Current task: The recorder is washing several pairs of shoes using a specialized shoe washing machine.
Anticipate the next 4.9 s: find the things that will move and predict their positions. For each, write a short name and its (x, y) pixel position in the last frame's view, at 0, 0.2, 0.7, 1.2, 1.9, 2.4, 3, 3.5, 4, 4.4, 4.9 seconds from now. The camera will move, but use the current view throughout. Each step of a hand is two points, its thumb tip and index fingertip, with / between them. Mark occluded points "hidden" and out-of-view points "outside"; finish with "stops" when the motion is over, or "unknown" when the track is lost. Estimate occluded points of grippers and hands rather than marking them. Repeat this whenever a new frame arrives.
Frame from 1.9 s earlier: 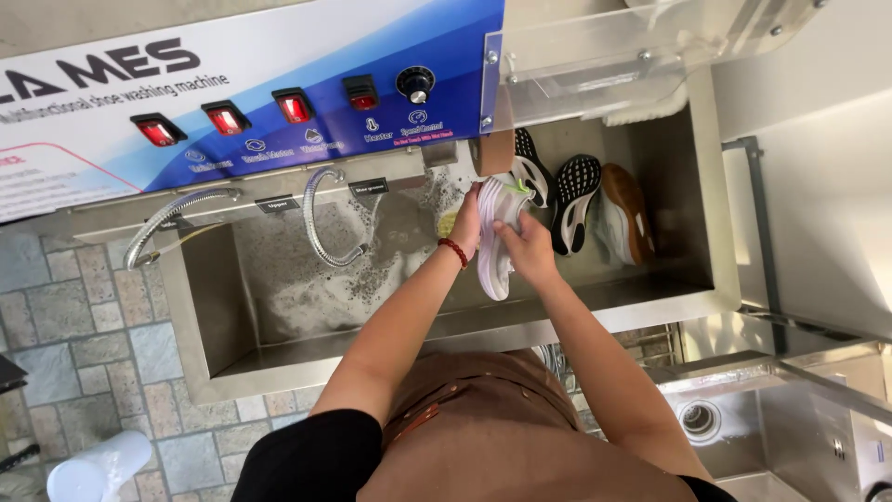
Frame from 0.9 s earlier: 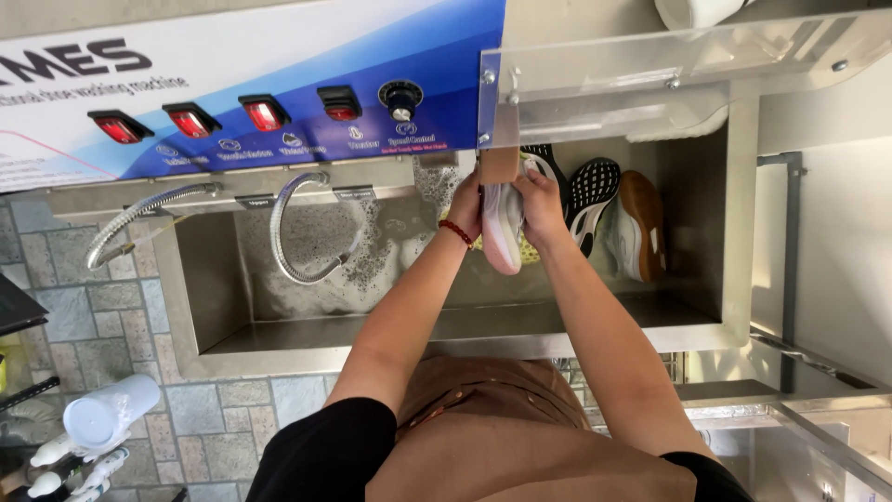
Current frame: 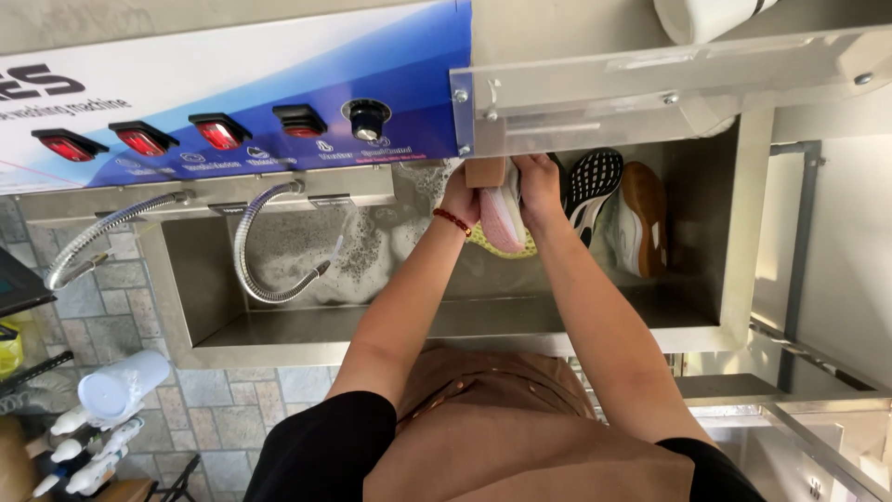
white sneaker with pink sole: (502, 212) (499, 217) (493, 259) (482, 279) (487, 265) (500, 272) (456, 356) (357, 446) (320, 383) (320, 331) (339, 289)
left hand: (477, 164)/(490, 159) (478, 170)/(492, 165) (471, 205)/(489, 194) (455, 238)/(476, 216) (477, 220)/(486, 198) (495, 252)/(494, 209) (438, 412)/(431, 333) (330, 493)/(326, 416) (299, 433)/(288, 381) (305, 294)/(316, 256) (324, 250)/(330, 227)
right hand: (515, 150)/(506, 147) (514, 160)/(502, 162) (509, 220)/(499, 214) (497, 258)/(488, 258) (489, 238)/(483, 229) (509, 266)/(503, 252) (477, 371)/(473, 345) (412, 473)/(402, 416) (376, 376)/(367, 350) (310, 306)/(320, 264) (333, 261)/(333, 227)

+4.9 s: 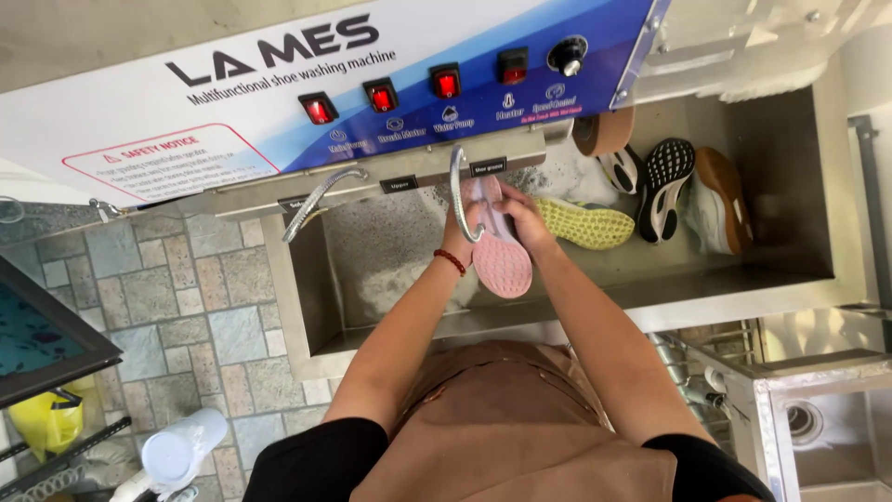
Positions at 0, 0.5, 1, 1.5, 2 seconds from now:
white sneaker with pink sole: (496, 240) (499, 239) (480, 235) (488, 245) (511, 257)
left hand: (481, 203)/(480, 187) (489, 208)/(476, 185) (479, 226)/(466, 194) (484, 248)/(477, 215) (502, 280)/(504, 229)
right hand: (499, 206)/(487, 182) (506, 222)/(498, 187) (486, 233)/(483, 189) (493, 260)/(505, 212) (513, 288)/(533, 239)

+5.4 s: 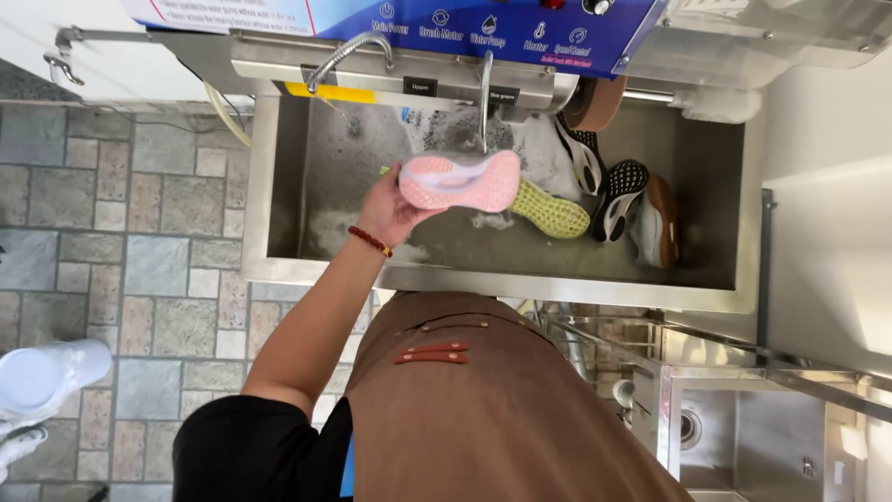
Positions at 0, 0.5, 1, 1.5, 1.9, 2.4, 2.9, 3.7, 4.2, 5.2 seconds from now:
white sneaker with pink sole: (459, 181) (457, 187) (447, 179) (468, 176) (469, 139) (474, 143) (472, 139) (470, 145) (468, 144) (464, 156)
left hand: (393, 163)/(427, 166) (394, 168)/(426, 169) (397, 176)/(419, 174) (445, 197)/(463, 198) (436, 118)/(456, 114) (439, 116)/(465, 115) (451, 119)/(475, 118) (437, 120)/(464, 124) (436, 118)/(466, 121) (447, 143)/(443, 139)

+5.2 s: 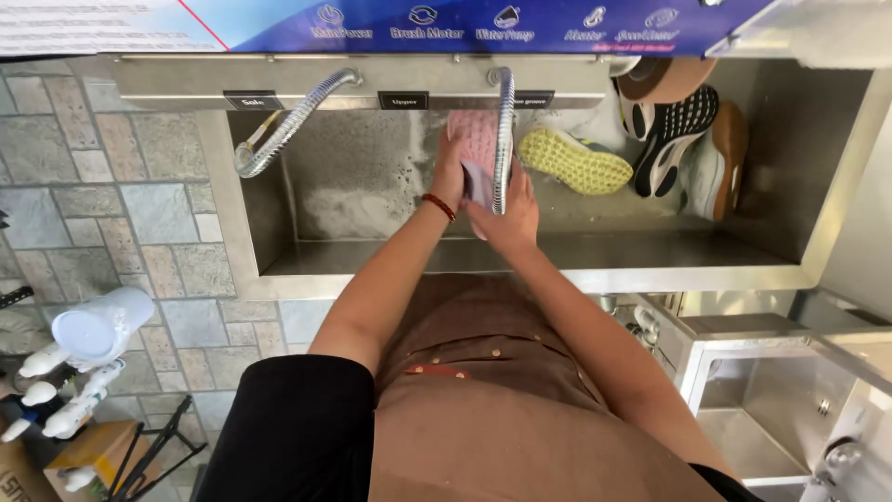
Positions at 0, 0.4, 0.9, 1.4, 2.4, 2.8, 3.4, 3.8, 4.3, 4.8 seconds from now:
white sneaker with pink sole: (481, 160) (479, 168) (480, 163) (483, 161) (485, 159) (496, 185) (417, 190) (323, 148) (290, 144) (261, 160)
left hand: (457, 134)/(452, 116) (456, 112)/(469, 106) (451, 100)/(469, 112) (458, 98)/(481, 106) (455, 118)/(470, 102) (503, 207)/(478, 134) (393, 158)/(389, 133) (303, 95)/(326, 90) (282, 78)/(300, 85) (245, 92)/(267, 96)
right hand: (466, 203)/(515, 156) (471, 174)/(498, 153) (471, 152)/(502, 135) (480, 160)/(507, 130) (466, 184)/(497, 168) (500, 225)/(526, 182) (411, 249)/(438, 185) (299, 179)/(318, 132) (247, 141)/(285, 110) (236, 178)/(263, 136)

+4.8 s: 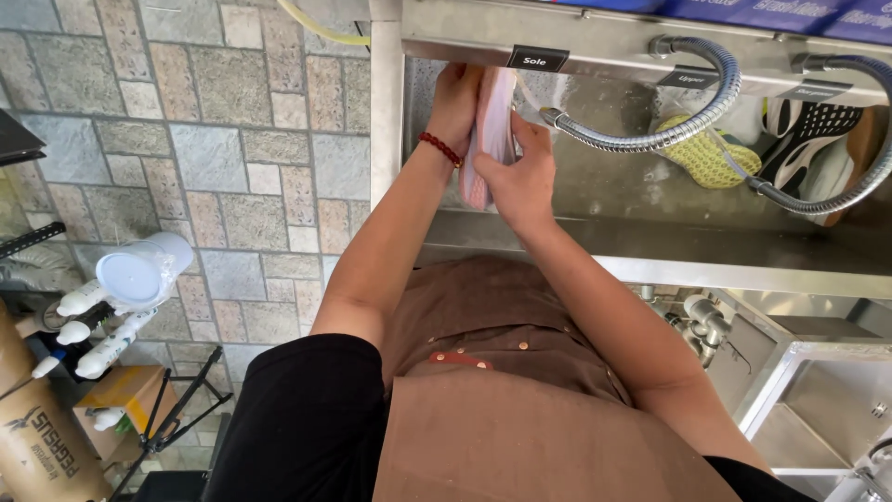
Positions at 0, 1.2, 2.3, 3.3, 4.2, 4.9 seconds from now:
white sneaker with pink sole: (489, 135) (638, 243) (798, 200) outside outside outside
left hand: (479, 56)/(492, 62) (625, 286)/(650, 168) (729, 145)/(732, 135) outside outside outside
right hand: (482, 156)/(513, 111) (602, 294)/(646, 264) (835, 276)/(865, 218) outside outside outside

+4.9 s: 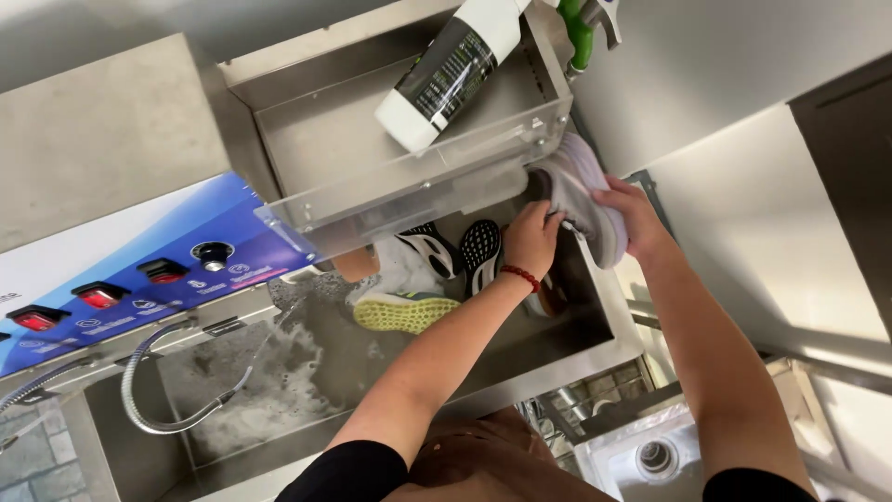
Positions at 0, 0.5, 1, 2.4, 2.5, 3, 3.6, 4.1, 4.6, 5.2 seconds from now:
white sneaker with pink sole: (583, 199) (544, 170) hidden (473, 179) (476, 181) (488, 193) (501, 179) (521, 172) (473, 196) (444, 199)
left hand: (563, 214)/(552, 207) (504, 191)/(499, 197) (463, 194)/(463, 196) (465, 186)/(452, 184) (447, 200)/(421, 175) (321, 424)/(308, 410) (267, 464)/(251, 453) outside/(202, 495) (227, 466)/(212, 454) (278, 424)/(268, 409)
right hand: (598, 191)/(587, 177) (531, 160)/(523, 148) (499, 142)/(491, 124) (492, 190)/(503, 181) (500, 190)/(509, 190) (513, 197)/(514, 180) (513, 200)/(514, 174) (527, 195)/(517, 150) (495, 195)/(487, 175) (454, 196)/(439, 168)

